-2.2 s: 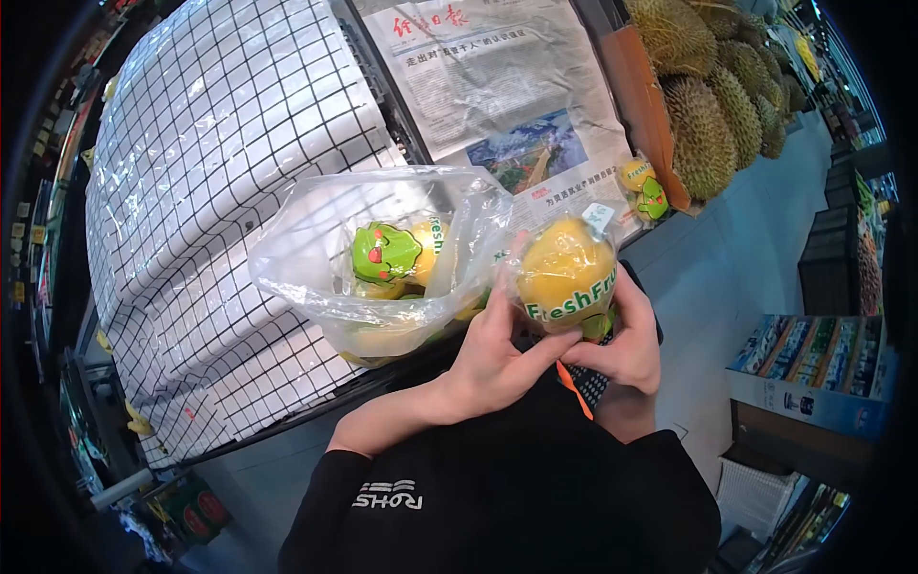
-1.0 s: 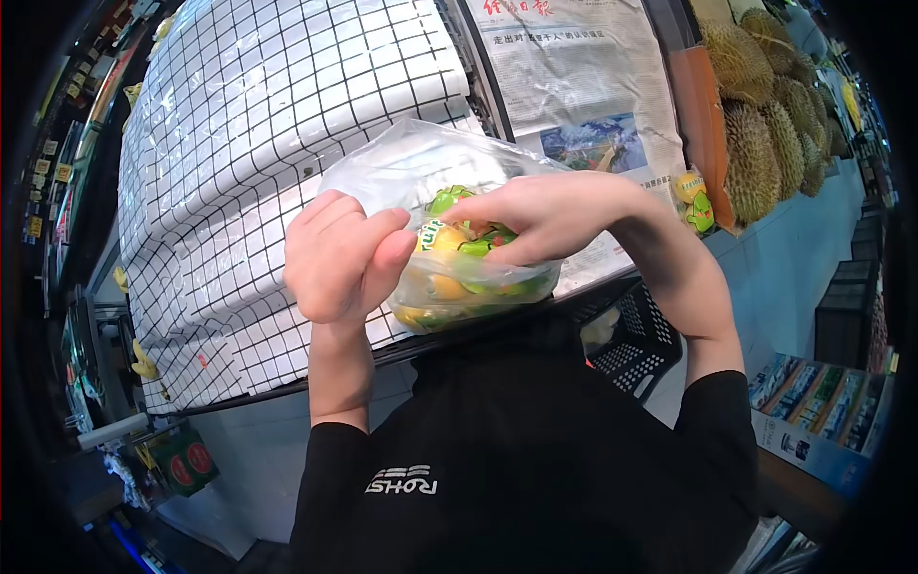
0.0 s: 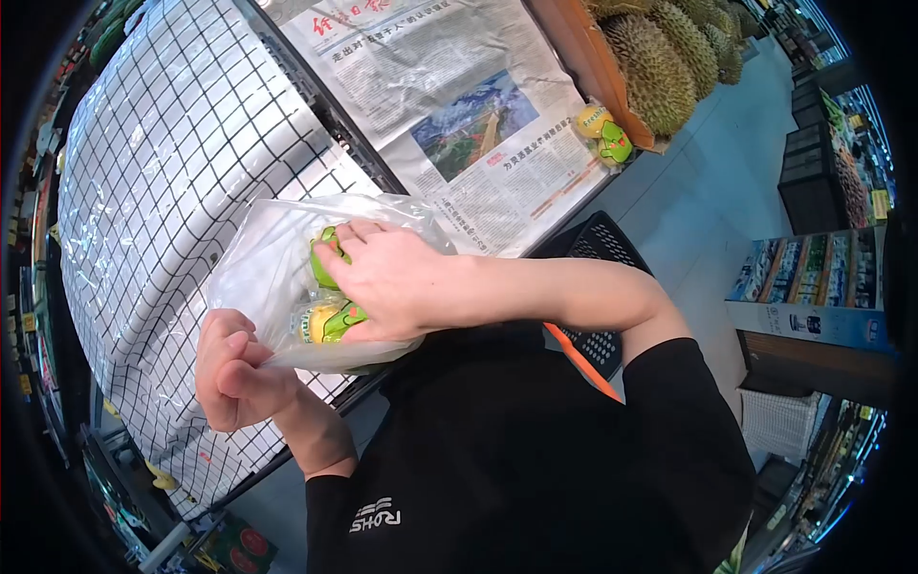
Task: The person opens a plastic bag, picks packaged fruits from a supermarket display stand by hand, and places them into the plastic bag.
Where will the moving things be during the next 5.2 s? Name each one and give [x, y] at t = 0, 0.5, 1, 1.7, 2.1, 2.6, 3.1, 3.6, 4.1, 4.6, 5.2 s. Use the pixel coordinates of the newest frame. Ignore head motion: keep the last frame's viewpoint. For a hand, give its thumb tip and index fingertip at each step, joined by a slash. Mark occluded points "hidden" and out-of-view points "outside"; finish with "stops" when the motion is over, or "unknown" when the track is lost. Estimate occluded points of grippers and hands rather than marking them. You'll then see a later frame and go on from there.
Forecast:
clear plastic bag of fruit: [318, 284] [341, 272] [344, 287] [344, 287] [344, 287] [344, 287] [344, 287] [344, 287] [344, 287] [345, 283] [330, 286]
FreshFruit pack of lemons: [333, 319] [358, 330] [357, 324] [357, 324] [357, 324] [357, 324] [357, 324] [357, 324] [357, 324] [357, 324] hidden
FreshFruit pack of lemons: [604, 133] [604, 133] [604, 133] [586, 129] [551, 148] [513, 177] [534, 180] [533, 213] [541, 242] [501, 211] [291, 315]
left hand: [230, 387]/[232, 333] [325, 262]/[321, 256] [552, 305]/[555, 285] [542, 211]/[535, 200] [525, 201]/[516, 194] [535, 193]/[501, 182] [552, 214]/[500, 180] [542, 263]/[490, 214] [533, 292]/[502, 240] [423, 380]/[400, 335] [297, 381]/[277, 384]
right hand: [354, 321]/[331, 244] [369, 303]/[334, 271] [581, 139]/[598, 122] [597, 128]/[606, 115] [560, 142]/[575, 122] [527, 170]/[523, 158] [557, 170]/[537, 154] [558, 210]/[539, 183] [559, 257]/[552, 200] [514, 229]/[516, 152] [300, 321]/[296, 231]

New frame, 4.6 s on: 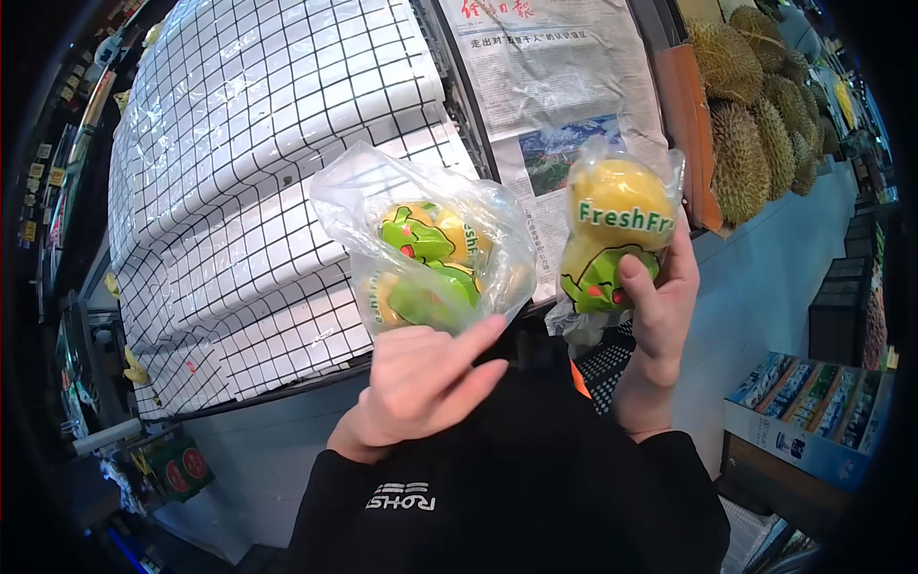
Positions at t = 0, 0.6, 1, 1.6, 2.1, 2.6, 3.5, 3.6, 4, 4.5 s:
clear plastic bag of fruit: [426, 251] [407, 248] [422, 240] [423, 262] [433, 242] [441, 253] [413, 297] [419, 306] [538, 300] [652, 228]
FreshFruit pack of lemons: [615, 237] [384, 259] [382, 249] [379, 258] [385, 248] [395, 261] [425, 313] [435, 326] [581, 299] [662, 229]
left hand: [499, 360]/[503, 311] [367, 324]/[352, 318] [377, 322]/[360, 311] [359, 347]/[348, 327] [347, 253]/[361, 181] [326, 201]/[355, 197] [366, 275]/[357, 273] [386, 313]/[362, 290] [481, 288]/[486, 278] [634, 130]/[658, 157]
right hand: [626, 255]/[638, 194] [401, 267]/[422, 183] [395, 251]/[420, 191] [434, 292]/[447, 236] [499, 285]/[501, 264] [504, 251]/[547, 148] [538, 261]/[511, 248] [543, 271]/[523, 262] [736, 248]/[703, 241] [747, 182]/[737, 170]

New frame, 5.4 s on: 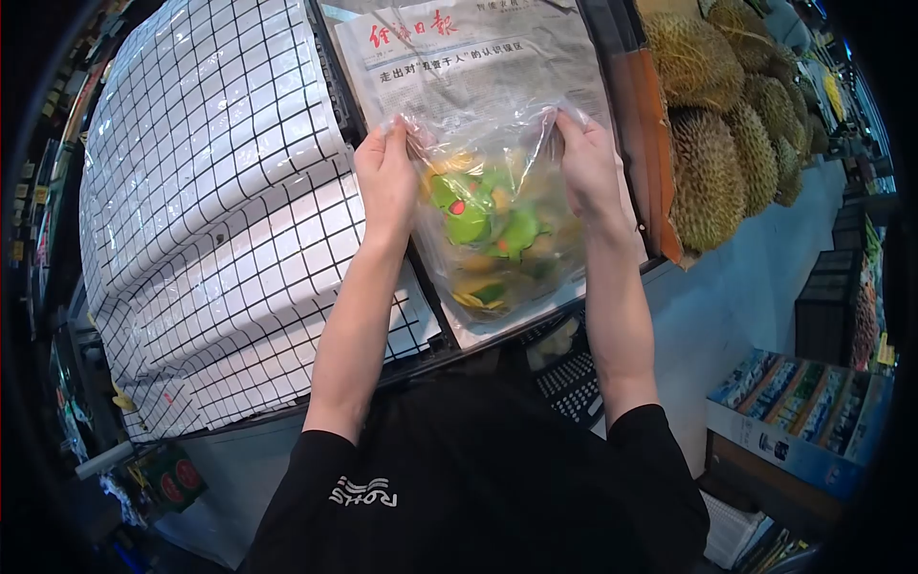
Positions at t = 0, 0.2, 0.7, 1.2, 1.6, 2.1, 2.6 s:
clear plastic bag of fruit: [495, 222] [489, 226] [491, 232] [490, 242] [485, 252] [496, 259] [493, 264]
FreshFruit pack of lemons: [462, 198] [450, 198] [452, 196] [450, 206] stops
left hand: [396, 120]/[422, 122] [404, 124]/[413, 135] [434, 130]/[436, 122] [422, 153]/[423, 129] [448, 215]/[423, 169] [455, 198]/[453, 185] [414, 227]/[404, 193]
right hand: [555, 111]/[536, 115] [536, 114]/[517, 122] [540, 126]/[523, 128] [538, 132]/[523, 131] [490, 173]/[492, 142] [478, 192]/[474, 184] [482, 200]/[483, 180]

